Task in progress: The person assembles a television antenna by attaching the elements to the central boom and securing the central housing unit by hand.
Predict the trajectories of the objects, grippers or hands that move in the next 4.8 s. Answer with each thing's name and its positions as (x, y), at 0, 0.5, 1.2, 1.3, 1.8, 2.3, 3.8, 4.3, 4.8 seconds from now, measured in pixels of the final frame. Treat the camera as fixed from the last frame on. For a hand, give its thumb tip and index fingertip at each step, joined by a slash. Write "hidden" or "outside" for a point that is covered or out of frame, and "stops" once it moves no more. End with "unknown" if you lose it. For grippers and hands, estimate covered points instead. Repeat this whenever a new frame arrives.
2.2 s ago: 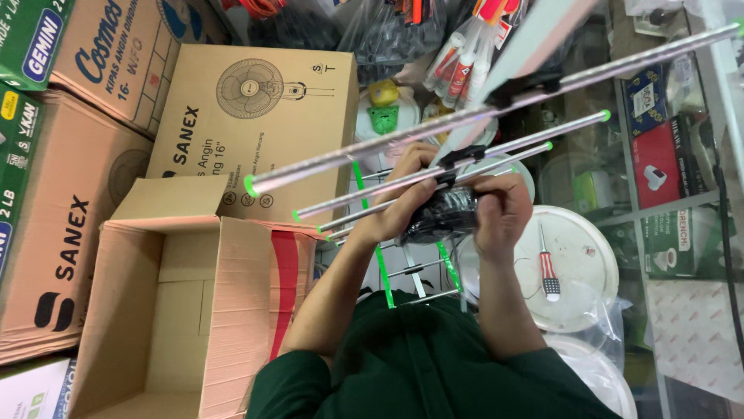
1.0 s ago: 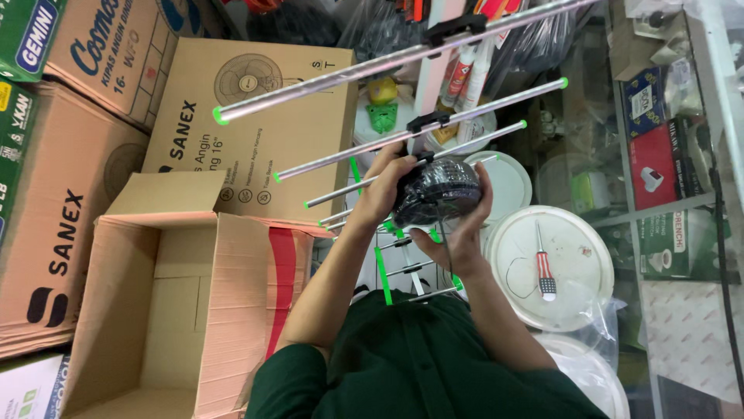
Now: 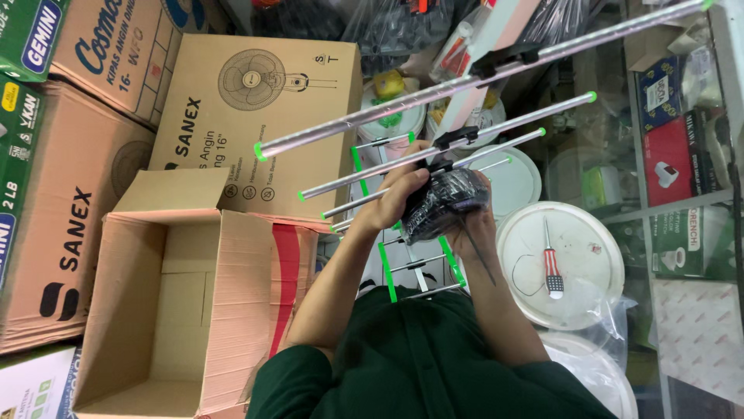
silver TV antenna with green tips: (428, 177) (416, 174) (409, 165) (411, 165) (419, 166) (424, 171) (420, 177) (415, 183) (410, 184)
plastic-wrapped black cable coil: (444, 203) (435, 199) (429, 186) (432, 187) (438, 186) (442, 190) (442, 189) (437, 191) (432, 193)
black zip tie: (477, 247) (465, 242) (446, 233) (448, 231) (461, 236) (462, 233) (464, 215) (455, 212) hidden
left hand: (421, 178)/(439, 159) (407, 172)/(433, 162) (395, 159)/(418, 151) (397, 159)/(420, 151) (406, 159)/(428, 152) (412, 163)/(430, 154) (414, 179)/(424, 167) (412, 184)/(414, 167) (405, 181)/(412, 172)
right hand: (483, 217)/(474, 173) (466, 210)/(468, 168) (426, 216)/(445, 204) (426, 209)/(442, 204) (442, 203)/(448, 205) (475, 210)/(473, 206) (449, 206)/(456, 207) (443, 206)/(449, 204) (438, 208)/(444, 211)

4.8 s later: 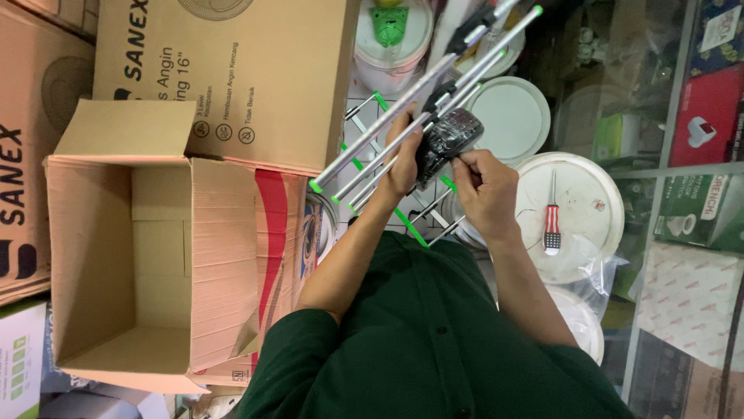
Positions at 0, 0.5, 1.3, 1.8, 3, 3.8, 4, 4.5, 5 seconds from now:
silver TV antenna with green tips: (423, 128) (423, 125) (432, 131) (430, 129) (472, 123) (458, 130) (462, 125) (462, 134) (465, 133)
plastic-wrapped black cable coil: (449, 142) (446, 140) (454, 146) (453, 145) (491, 129) (466, 132) (471, 132) (468, 142) (472, 142)
black zip tie: hidden hidden hidden hidden (475, 161) (464, 151) (467, 151) (474, 148) (456, 158)
left hand: (418, 126)/(427, 114) (417, 130)/(423, 110) (429, 132)/(435, 120) (428, 135)/(434, 116) (468, 77)/(494, 63) (457, 146)/(429, 103) (457, 148)/(433, 108) (462, 161)/(442, 116) (448, 135)/(438, 122)
right hand: (455, 161)/(461, 165) (462, 163)/(462, 156) (464, 167)/(465, 170) (460, 168)/(461, 166) (451, 143)/(447, 129) (450, 144)/(448, 133) (450, 147)/(453, 134) (485, 138)/(473, 123) (488, 138)/(480, 123)

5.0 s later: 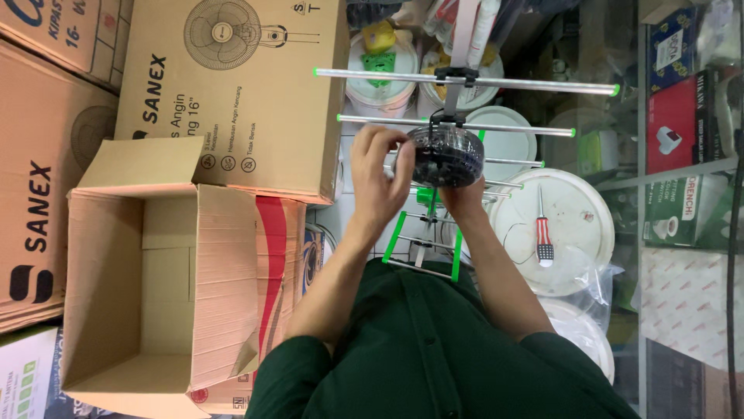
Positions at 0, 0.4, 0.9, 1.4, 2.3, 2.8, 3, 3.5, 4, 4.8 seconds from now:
silver TV antenna with green tips: (442, 151) (430, 145) (430, 142) (427, 152) (425, 148) (428, 150) (431, 150) (424, 140) (365, 134) (333, 112)
plastic-wrapped black cable coil: (444, 156) (431, 164) (425, 158) (423, 157) (421, 165) (430, 181) (429, 170) (423, 150) (359, 115) (310, 103)
black zip tie: (436, 175) (412, 193) (416, 185) (425, 163) (419, 169) (427, 160) (428, 169) (416, 155) (332, 114) (267, 76)
left hand: (415, 147)/(406, 137) (414, 128)/(403, 125) (394, 154)/(391, 150) (416, 178)/(424, 179) (416, 188)/(425, 195) (422, 186)/(435, 192) (422, 194)/(438, 194) (410, 186)/(423, 186) (331, 134)/(342, 134) (261, 62)/(272, 74)
right hand: (463, 154)/(455, 141) (425, 175)/(424, 161) (430, 174)/(429, 160) (429, 173)/(432, 165) (422, 183)/(426, 173) (421, 193)/(422, 182) (423, 190)/(425, 181) (422, 174)/(419, 164) (373, 143)/(370, 137) (350, 133)/(349, 125)

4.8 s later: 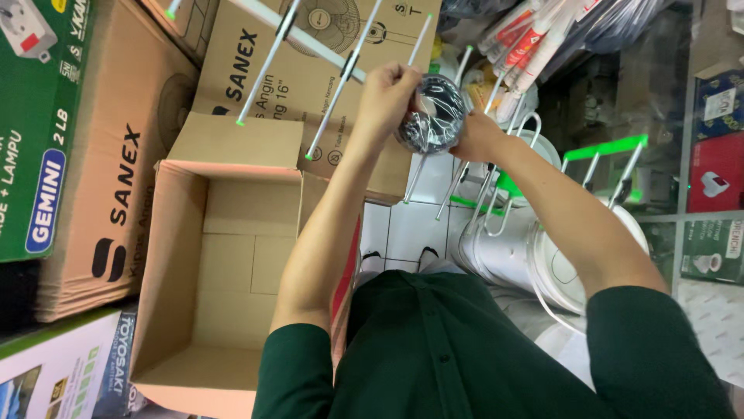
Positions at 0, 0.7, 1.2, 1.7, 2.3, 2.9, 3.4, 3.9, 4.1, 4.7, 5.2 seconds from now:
silver TV antenna with green tips: (448, 126) (436, 73) (427, 70) (424, 76) (415, 36) stops
plastic-wrapped black cable coil: (431, 114) (406, 45) (394, 21) (396, 28) (396, 39) (387, 45) (388, 40) (391, 52) (390, 46) (392, 50) (388, 53)
black zip tie: (416, 84) (376, 23) outside (359, 15) (359, 33) (352, 29) (377, 18) (362, 29) (355, 23) (352, 24) (351, 29)
left hand: (417, 69)/(421, 82) (379, 25)/(381, 37) (363, 2)/(368, 9) (373, 17)/(370, 7) (365, 25)/(368, 23) (369, 46)/(369, 24) (377, 49)/(368, 24) (372, 40)/(372, 44) (366, 27)/(369, 32) (353, 28)/(363, 36) (347, 30)/(357, 36)
right hand: (450, 148)/(448, 140) (446, 85)/(450, 84) (430, 84)/(433, 78) (435, 89)/(438, 86) (432, 60)/(426, 36) (378, 30)/(367, 20) (372, 18)/(373, 16) (375, 21)/(373, 14) (383, 32)/(378, 22) (373, 33)/(377, 24) (372, 40)/(375, 27)

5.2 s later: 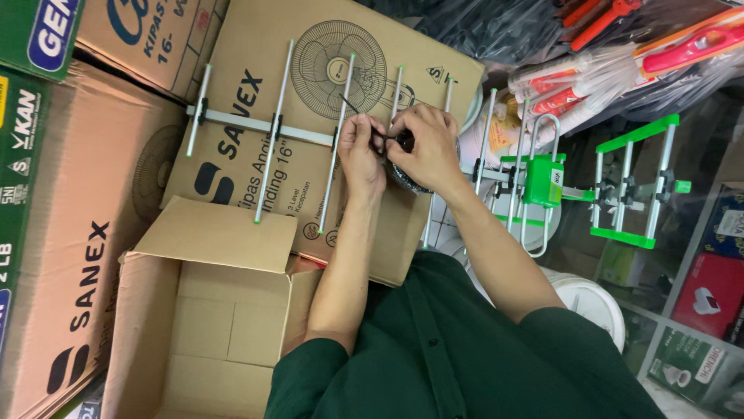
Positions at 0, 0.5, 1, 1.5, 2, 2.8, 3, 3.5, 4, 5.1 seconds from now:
silver TV antenna with green tips: (453, 165) (453, 165) (453, 165) (453, 165) (453, 165) (453, 165) (453, 165) (452, 164) (449, 168) (513, 266)
plastic-wrapped black cable coil: (409, 161) (408, 161) (407, 168) (406, 166) (406, 166) (407, 164) (407, 166) (422, 153) (432, 165) (529, 255)
black zip tie: (367, 122) (367, 122) (365, 110) (358, 110) (368, 113) (361, 130) (365, 128) (369, 131) (373, 139) (591, 223)
left hand: (363, 116)/(373, 126) (362, 119)/(375, 123) (369, 117)/(378, 127) (363, 117)/(373, 127) (372, 120)/(380, 134) (375, 135)/(376, 139) (374, 129)/(370, 142) (375, 130)/(374, 143) (395, 149)/(389, 146) (402, 286)/(444, 259)
right hand: (392, 147)/(398, 132) (392, 143)/(400, 130) (391, 151)/(395, 141) (391, 145)/(394, 137) (391, 150)/(393, 136) (389, 149)/(392, 138) (385, 149)/(393, 140) (463, 133)/(460, 123) (459, 177)/(456, 154) (498, 280)/(501, 267)

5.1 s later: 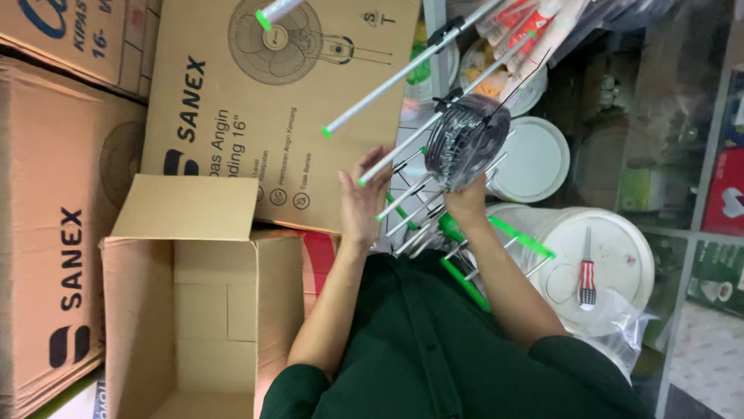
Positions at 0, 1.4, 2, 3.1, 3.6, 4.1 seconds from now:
silver TV antenna with green tips: (456, 157) (466, 288) (453, 292) (475, 286) (481, 283) (490, 282)
plastic-wrapped black cable coil: (466, 142) (505, 258) (495, 261) (505, 214) (510, 211) (558, 265)
black zip tie: (509, 93) (522, 228) (507, 228) hidden (512, 186) (593, 271)
left hand: (340, 173)/(379, 151) (461, 327)/(453, 314) (458, 330)/(449, 309) (483, 284)/(478, 293) (488, 299)/(486, 308) (490, 321)/(493, 319)
right hand: (446, 175)/(444, 160) (476, 319)/(461, 308) (459, 314)/(449, 302) (530, 356)/(527, 329) (600, 292)/(577, 267) (662, 276)/(624, 268)

